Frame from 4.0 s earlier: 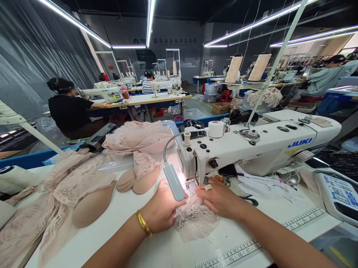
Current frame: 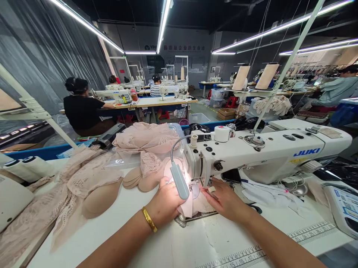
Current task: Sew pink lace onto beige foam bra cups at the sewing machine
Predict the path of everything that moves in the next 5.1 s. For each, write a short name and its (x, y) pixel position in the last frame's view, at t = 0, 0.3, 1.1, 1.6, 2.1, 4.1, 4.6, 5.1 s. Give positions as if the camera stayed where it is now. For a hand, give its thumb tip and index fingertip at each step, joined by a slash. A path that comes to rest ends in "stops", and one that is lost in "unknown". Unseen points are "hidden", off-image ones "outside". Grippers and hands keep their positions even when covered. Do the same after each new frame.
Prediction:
pink lace-covered bra cup: (190, 199) (186, 195) (174, 182) (163, 179) (166, 183) (148, 172) stops
black scissors: (253, 207) (253, 207) (253, 207) (253, 207) (253, 207) (253, 207) (237, 215) (215, 226)
pink lace piece: hidden hidden hidden hidden hidden hidden (42, 194) (84, 213)
left hand: (182, 201)/(187, 201) (186, 213)/(186, 214) (188, 197)/(190, 197) (162, 188)/(161, 195) (188, 192)/(190, 200) (74, 189)/(67, 185) (27, 162)/(20, 162) (114, 219)/(121, 198)
right hand: (205, 192)/(203, 193) (205, 208)/(199, 212) (203, 197)/(197, 197) stops

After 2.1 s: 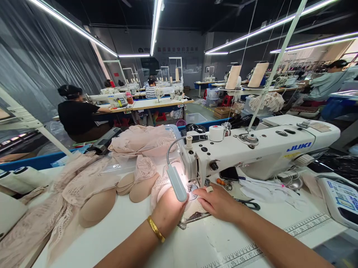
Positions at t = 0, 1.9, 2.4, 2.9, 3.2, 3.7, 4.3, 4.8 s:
pink lace-covered bra cup: (164, 186) (146, 174) stops
black scissors: (247, 203) (247, 203) (232, 209) (215, 216) (182, 240) (217, 208) (239, 197) (239, 197)
pink lace piece: hidden hidden (35, 206) (80, 223) (167, 242) (149, 238) (164, 251) (166, 265)
pink lace piece: hidden hidden hidden (9, 264) (57, 252) (109, 238) stops
left hand: (186, 194)/(189, 201) (69, 198)/(62, 195) (18, 174)/(10, 174) (110, 228)/(118, 205) outside/(174, 220) (85, 228)/(95, 208) (156, 254)/(142, 254) (119, 209)/(121, 197)

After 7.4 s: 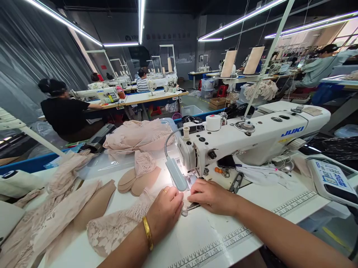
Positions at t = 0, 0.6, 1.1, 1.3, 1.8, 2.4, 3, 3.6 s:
pink lace piece: (151, 199) (152, 190) (152, 189) (152, 188) (164, 216) (168, 251) (180, 249) (181, 241)
beige foam bra cup: (185, 199) (187, 187) (187, 185) (186, 184) (170, 213) (182, 266) (192, 253) (192, 245)
left hand: (180, 200)/(184, 201) (185, 193)/(189, 191) (185, 189)/(188, 186) (185, 186)/(187, 184) (153, 220)/(157, 205) (166, 239)/(167, 225) (175, 235)/(180, 223) (179, 220)/(185, 219)
right hand: (197, 195)/(191, 203) (202, 190)/(193, 191) (202, 187)/(196, 191) (201, 187)/(196, 191) (178, 213)/(181, 194) outside/(192, 224) (201, 246)/(199, 206) (201, 241)/(200, 204)

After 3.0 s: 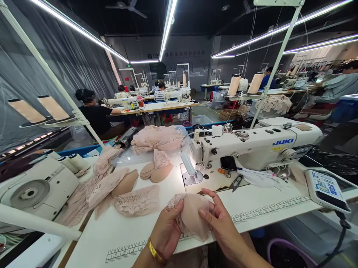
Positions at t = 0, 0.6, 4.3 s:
pink lace piece: (187, 211) (189, 207) (201, 185)
beige foam bra cup: (196, 214) (196, 210) (197, 180)
left hand: (185, 199)/(188, 197) (188, 190)/(192, 195) unknown
right hand: (202, 207)/(203, 190) (202, 205)/(203, 189) (208, 177)/(205, 178)

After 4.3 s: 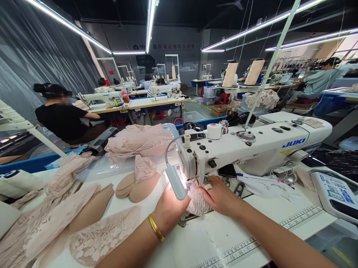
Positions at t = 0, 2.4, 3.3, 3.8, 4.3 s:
pink lace piece: (196, 201) (191, 198) (188, 194) (174, 185) hidden
beige foam bra cup: (190, 194) (188, 193) (185, 191) (174, 185) hidden
right hand: (203, 190)/(200, 191) (207, 188)/(204, 192) (207, 203)/(201, 208) (202, 197)/(197, 201) (200, 200)/(195, 201)

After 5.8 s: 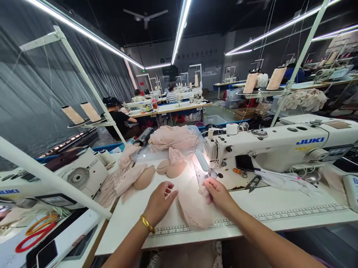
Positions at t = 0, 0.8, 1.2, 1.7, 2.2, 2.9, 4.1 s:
pink lace piece: (195, 205) (200, 210) (205, 214) (185, 175) (186, 175) (185, 175) (180, 169)
beige foam bra cup: (163, 167) (185, 197) (194, 218) (195, 185) (205, 180) (207, 179) (202, 171)
left hand: (176, 189)/(174, 188) (181, 182)/(179, 186) (204, 209)/(205, 193) (194, 192)/(194, 196) (203, 181)/(202, 188) (205, 180)/(207, 184) (203, 171)/(207, 172)
right hand: (203, 180)/(203, 188) (212, 175)/(204, 184) (208, 197)/(205, 200) (207, 183)/(206, 189) (218, 183)/(212, 184) (220, 183)/(214, 185) (219, 179)/(213, 179)

